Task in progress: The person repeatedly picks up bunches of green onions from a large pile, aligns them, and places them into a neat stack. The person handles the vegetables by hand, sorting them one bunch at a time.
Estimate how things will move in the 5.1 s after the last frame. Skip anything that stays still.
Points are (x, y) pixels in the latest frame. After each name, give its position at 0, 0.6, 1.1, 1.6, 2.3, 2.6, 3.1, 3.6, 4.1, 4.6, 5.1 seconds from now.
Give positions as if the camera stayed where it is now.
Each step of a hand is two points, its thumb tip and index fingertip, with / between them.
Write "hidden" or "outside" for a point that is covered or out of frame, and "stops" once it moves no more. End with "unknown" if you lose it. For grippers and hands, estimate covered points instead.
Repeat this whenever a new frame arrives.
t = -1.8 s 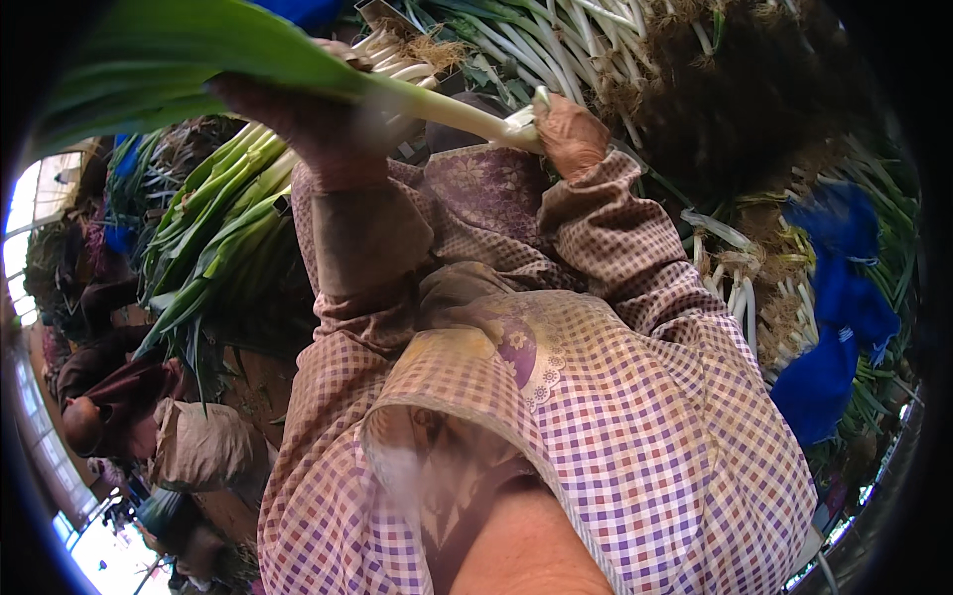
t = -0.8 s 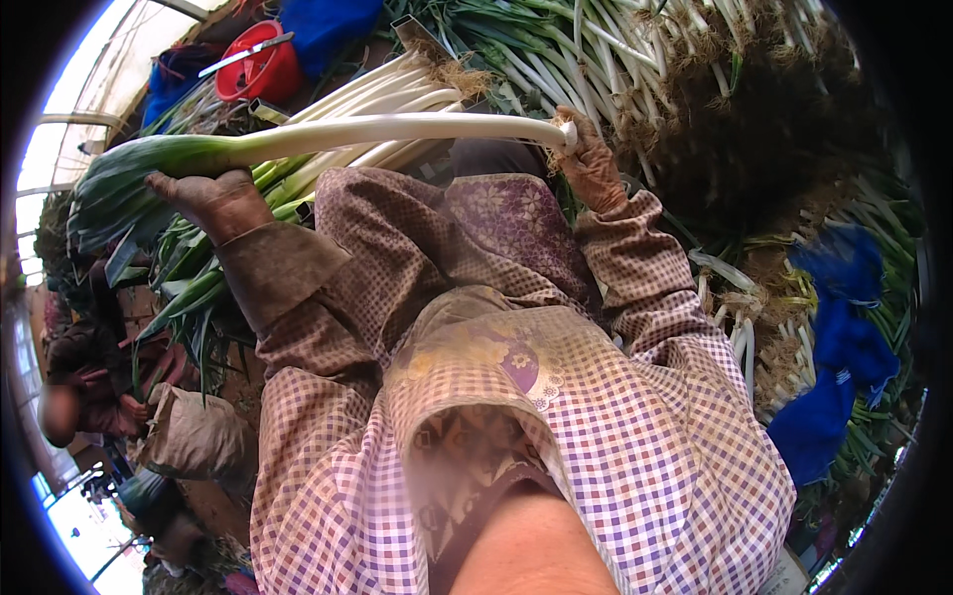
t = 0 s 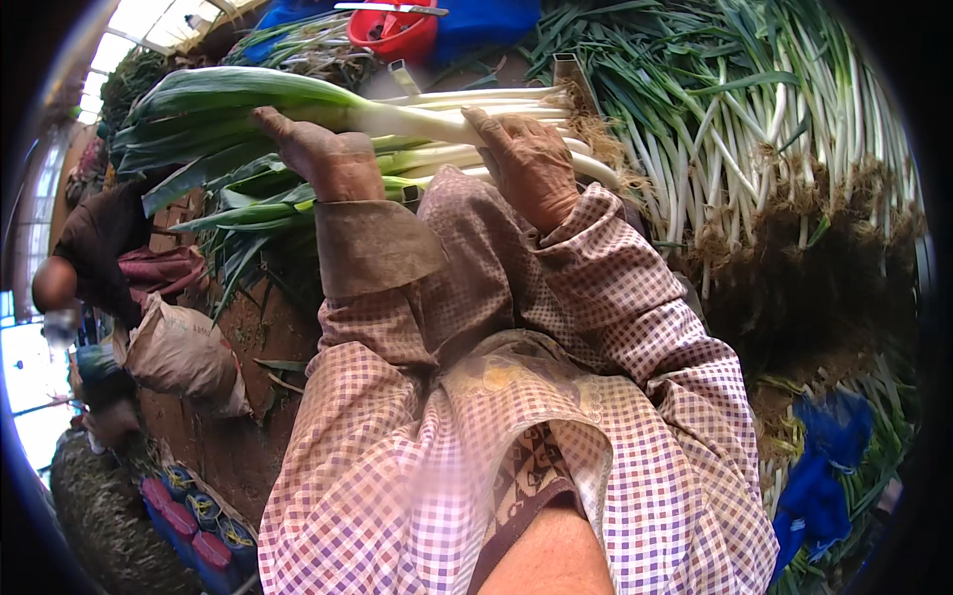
single long green onion: (369, 118) (377, 92) (390, 90) (404, 91) (414, 88) (407, 100) (411, 103) (434, 89) stops
bunch of green onions: hidden hidden hidden hidden hidden hidden hidden (645, 125) (645, 125) (641, 138) (635, 161)
left hand: (254, 120)/(282, 96) (353, 108)/(359, 111) (387, 110)/(374, 99) (389, 102)/(375, 96) (391, 102)/(373, 99) (389, 98)/(364, 111) (297, 133)/(287, 136) (433, 139)/(436, 116) (415, 135)/(420, 109) (401, 137)/(400, 119) (392, 135)/(390, 119)
right hand: (481, 148)/(471, 114) (548, 96)/(539, 85) (546, 98)/(541, 82) (539, 80)/(541, 73) (515, 94)/(526, 96) (532, 82)/(541, 90) (535, 94)/(533, 92) (505, 79)/(511, 84) (675, 177)/(674, 182) (646, 224)/(652, 217) (642, 246)/(654, 236)

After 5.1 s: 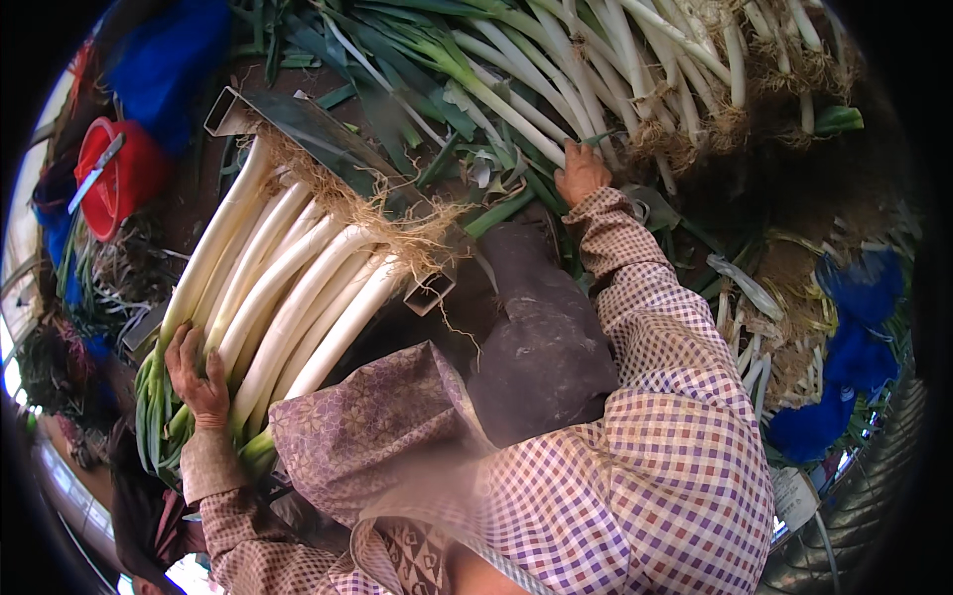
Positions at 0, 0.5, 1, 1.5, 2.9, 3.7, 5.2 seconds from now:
bunch of green onions: (488, 92) (477, 78) (522, 150) (616, 446) (202, 279) (186, 293) (186, 293)
bunch of green onions: hidden hidden hidden hidden (491, 42) (491, 42) (430, 36)
left hand: (209, 351)/(193, 331) (216, 341)/(201, 323) (225, 301)/(211, 288) (578, 337)/(682, 311) (218, 291)/(181, 285) (197, 322)/(176, 314) (198, 321)/(176, 311)
right hand: (562, 169)/(571, 146) (561, 159)/(571, 141) (628, 245)/(622, 220) (675, 447)/(678, 391) (581, 291)/(585, 271) (564, 126)/(598, 96) (536, 150)/(525, 142)

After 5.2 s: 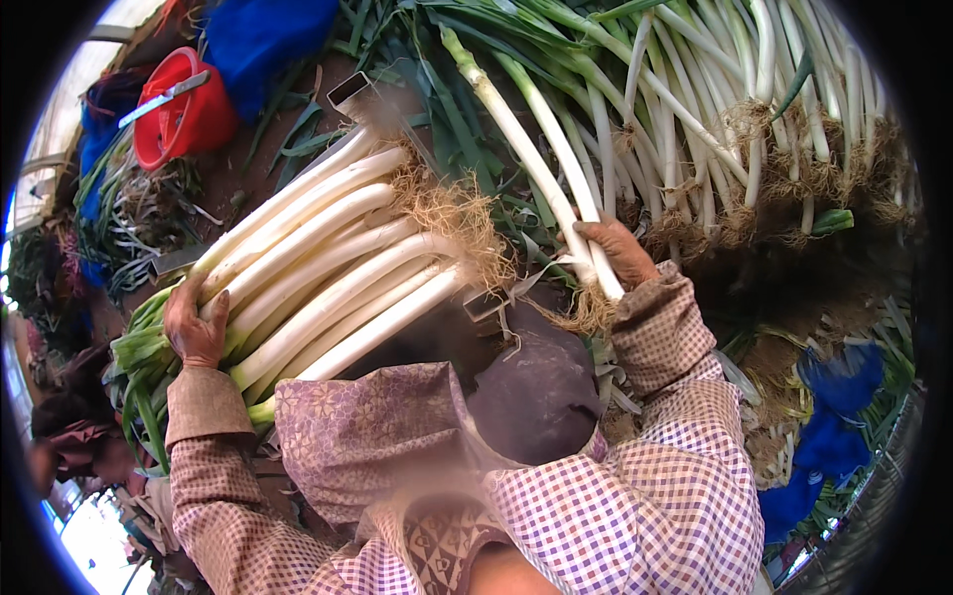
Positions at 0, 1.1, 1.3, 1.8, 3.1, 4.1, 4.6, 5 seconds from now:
bunch of green onions: (514, 101) (609, 391) (581, 422) (216, 427) (262, 370) (259, 389) (245, 410) (249, 413)
left hand: (222, 293)/(201, 276) (616, 402)/(667, 389) (604, 414)/(699, 432) (211, 418)/(193, 406) (288, 390)/(266, 343) (167, 413)/(159, 407) (117, 424)/(118, 414) (107, 375)/(93, 361)
right hand: (579, 227)/(569, 217) (661, 550)/(680, 536) (667, 528)/(699, 526) (416, 284)/(336, 294) (378, 237)/(374, 179) (394, 242)/(398, 176) (380, 254)/(390, 188) (375, 263)/(385, 197)

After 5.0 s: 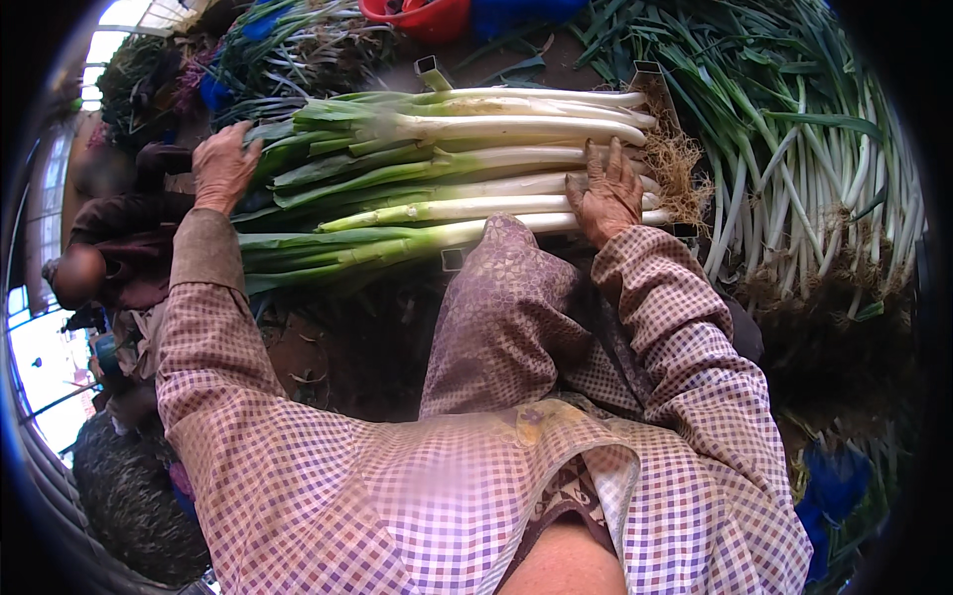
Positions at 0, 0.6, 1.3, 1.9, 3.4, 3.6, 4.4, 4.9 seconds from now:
bunch of green onions: (420, 120) (439, 133) (438, 118) (441, 107) (441, 130) stops
left hand: (259, 142)/(249, 126) (424, 126)/(418, 121) (426, 128)/(418, 129) (427, 124)/(423, 100) (415, 113)/(405, 110) (395, 115)/(383, 114) (371, 125)/(367, 123) (376, 123)/(369, 119)
right hand: (567, 180)/(590, 143) (568, 163)/(575, 140) (483, 103)/(481, 99) (492, 106)/(494, 103) (640, 412)/(643, 404) (648, 383)/(651, 374) (757, 160)/(764, 169) (792, 227)/(799, 219)

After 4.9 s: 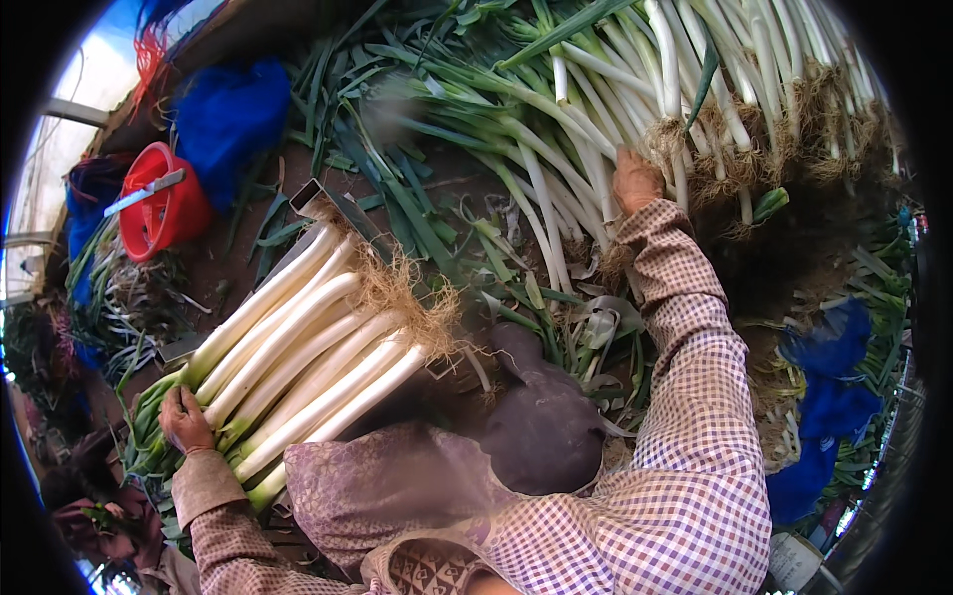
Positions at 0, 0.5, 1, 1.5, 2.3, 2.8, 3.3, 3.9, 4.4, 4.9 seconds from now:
bunch of green onions: (551, 126) (551, 178) (620, 362) (634, 340) (267, 372) (255, 418) (257, 436) (276, 413) (269, 425) (269, 425)
bunch of green onions: hidden hidden hidden hidden hidden hidden hidden (532, 147) (532, 147) (533, 170)
left hand: (181, 388)/(177, 381) (201, 364)/(190, 353) (633, 397)/(651, 373) (647, 353)/(715, 346) (275, 385)/(283, 358) (267, 443)/(249, 421) (276, 454)/(257, 429) (304, 410)/(266, 365) (297, 420)/(257, 373) (293, 432)/(252, 384)
right hand: (620, 170)/(623, 155) (609, 287)/(601, 266) (687, 520)/(678, 466) (753, 567)/(763, 510) (393, 287)/(391, 261) (407, 304)/(392, 285) (410, 310)/(393, 282) (412, 326)/(403, 304) (563, 226)/(571, 201) (558, 226)/(570, 216)

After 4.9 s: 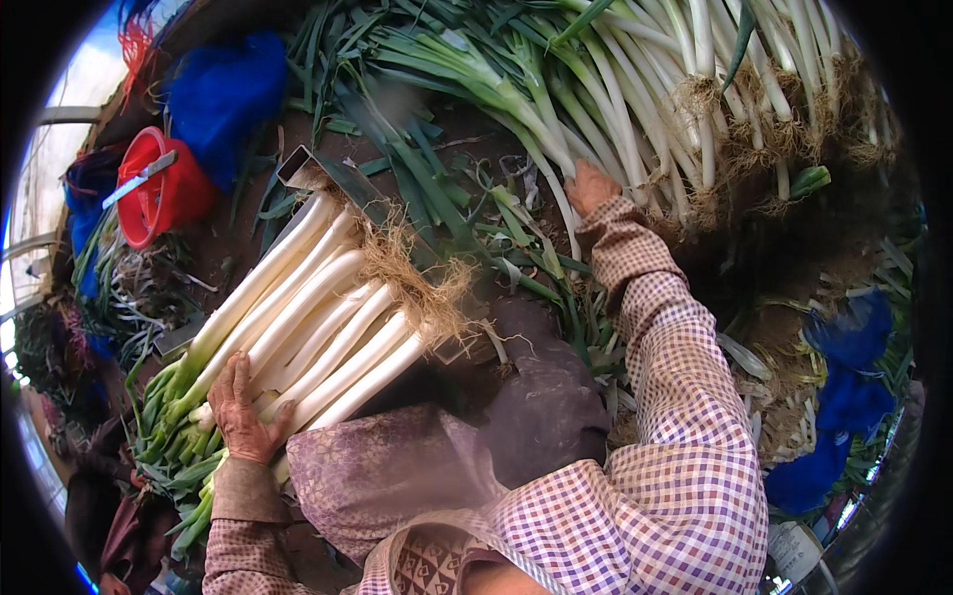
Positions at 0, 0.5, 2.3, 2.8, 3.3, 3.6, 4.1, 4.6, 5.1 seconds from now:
bunch of green onions: (539, 126) (533, 125) (169, 483) (272, 432) (278, 440) (270, 410) (281, 427) (282, 434) (288, 424)
right hand: (567, 185)/(580, 175) (565, 200)/(582, 188) outside (395, 325)/(354, 316) (389, 375)/(370, 327) (378, 346)/(376, 295) (381, 326)/(379, 274) (388, 336)/(390, 279) (385, 358)/(382, 304)

